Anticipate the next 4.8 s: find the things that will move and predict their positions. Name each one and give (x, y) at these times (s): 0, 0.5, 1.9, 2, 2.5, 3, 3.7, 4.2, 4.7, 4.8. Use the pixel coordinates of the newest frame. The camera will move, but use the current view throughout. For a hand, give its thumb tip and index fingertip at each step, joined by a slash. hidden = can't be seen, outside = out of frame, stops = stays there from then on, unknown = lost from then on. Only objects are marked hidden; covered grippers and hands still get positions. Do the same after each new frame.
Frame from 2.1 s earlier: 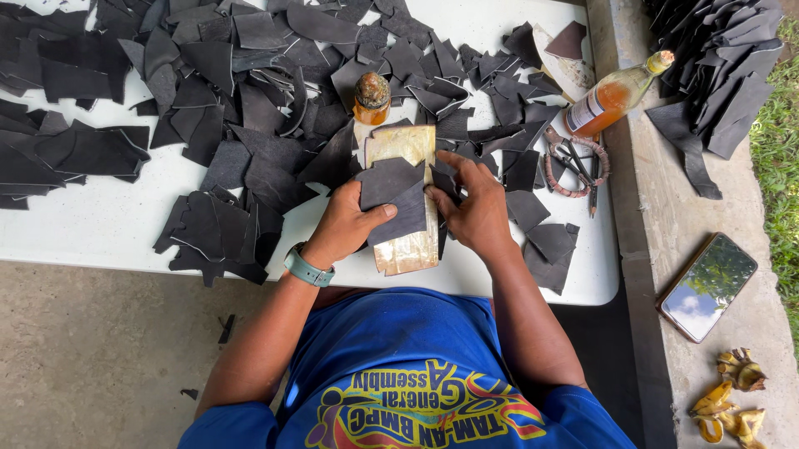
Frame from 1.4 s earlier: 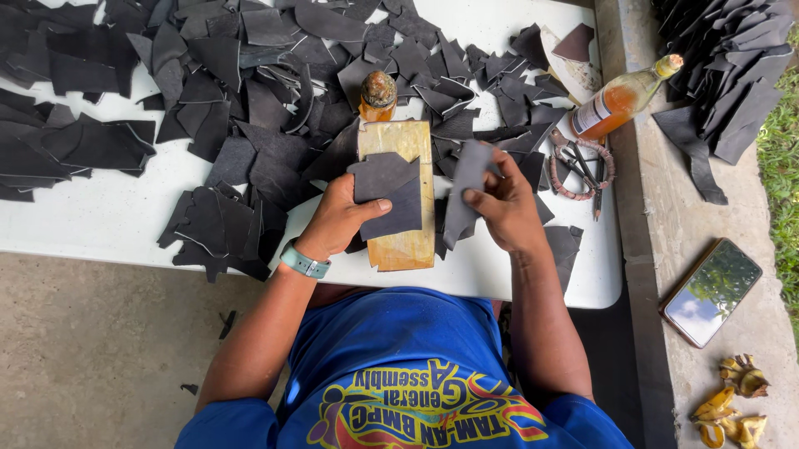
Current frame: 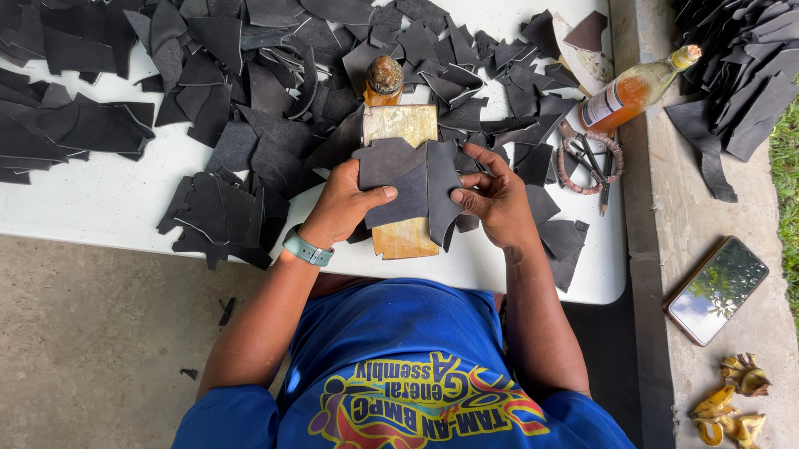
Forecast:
broad dark leather patch: (392, 182) (388, 179) (394, 186) (396, 189) (415, 161) (431, 146) (428, 134) (426, 136) (433, 140) (430, 158)
narrow dark leather scrap: (444, 191) (444, 191) (437, 197) (436, 199) (456, 185) (478, 171) (479, 167) (478, 164) (486, 166) (486, 176)
yellowish glue-stained board: (402, 183) (398, 179) (402, 189) (402, 194) (412, 205) stops
left hand: (394, 191)/(396, 168) (390, 189)/(392, 166) (394, 194)/(385, 178) (394, 196)/(373, 188) (396, 169)/(405, 156) (413, 214)/(429, 164) (435, 190)/(440, 168) (442, 186)/(441, 164) (451, 202)/(451, 176) (418, 220)/(434, 175)
right hand: (453, 195)/(467, 150) (457, 192)/(467, 150) (449, 200)/(456, 157) (446, 202)/(452, 161) (462, 195)/(474, 152) (471, 196)/(483, 155) (461, 198)/(474, 153) (458, 193)/(474, 150) (462, 196)/(476, 153) (467, 211)/(477, 164)

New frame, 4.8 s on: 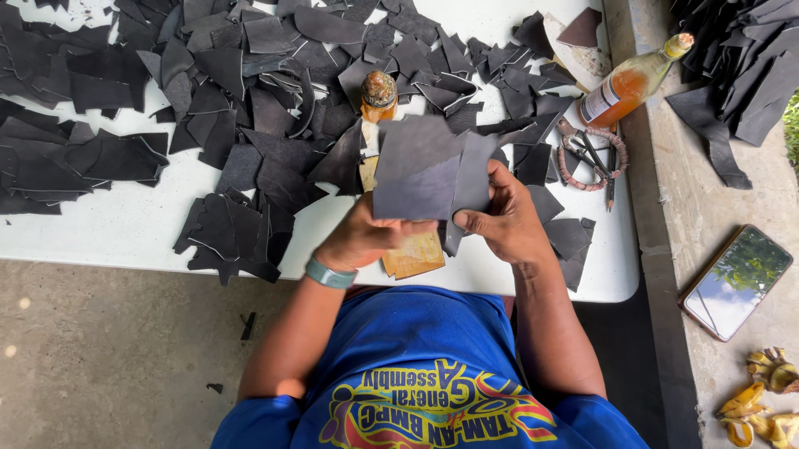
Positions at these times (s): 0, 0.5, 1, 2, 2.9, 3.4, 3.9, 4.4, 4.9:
broad dark leather patch: (413, 170) (413, 188) (412, 203) (417, 214) (424, 207) (431, 208) (416, 199) (399, 204) (380, 205)
narrow dark leather scrap: (472, 183) (466, 200) (462, 210) (456, 232) (464, 226) (469, 229) (458, 210) (432, 209) (408, 199)
left hand: (405, 231)/(419, 186) (422, 208)/(429, 182) (413, 225)/(424, 197) (435, 206)/(430, 191) (444, 199)/(447, 185) (448, 198)/(452, 188) (435, 191)/(431, 172) (407, 201)/(397, 169) (387, 223)/(376, 184)
right hand: (455, 218)/(462, 172) (452, 221)/(454, 186) (445, 227)/(447, 192) (454, 214)/(461, 207) (461, 201)/(461, 186) (471, 188)/(465, 186) (456, 203)/(465, 161) (427, 206)/(443, 190) (383, 224)/(388, 190)

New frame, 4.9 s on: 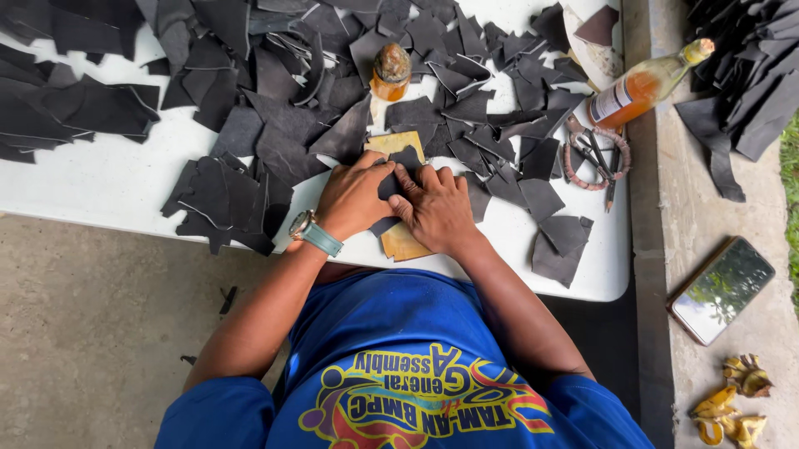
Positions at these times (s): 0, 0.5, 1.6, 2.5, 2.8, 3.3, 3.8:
broad dark leather patch: (392, 185) (391, 183) (391, 186) (411, 189) (417, 202) (370, 157) (231, 185)
narrow dark leather scrap: (422, 181) (420, 180) hidden (455, 182) (463, 194) (417, 162) (269, 214)
yellowish glue-stained board: (399, 197) (399, 197) (399, 197) (439, 192) (440, 197) (428, 207) (482, 211)
left hand: (399, 204)/(390, 163) (401, 209)/(390, 149) (400, 210)/(389, 149) (413, 181)/(413, 163) (421, 197)/(429, 179) (378, 156)/(383, 137) (249, 188)/(205, 138)
right hand: (395, 204)/(401, 170) (395, 195)/(399, 167) (397, 208)/(402, 175) (432, 194)/(451, 164) (438, 199)/(460, 158) (448, 209)/(461, 160) (504, 204)/(520, 158)

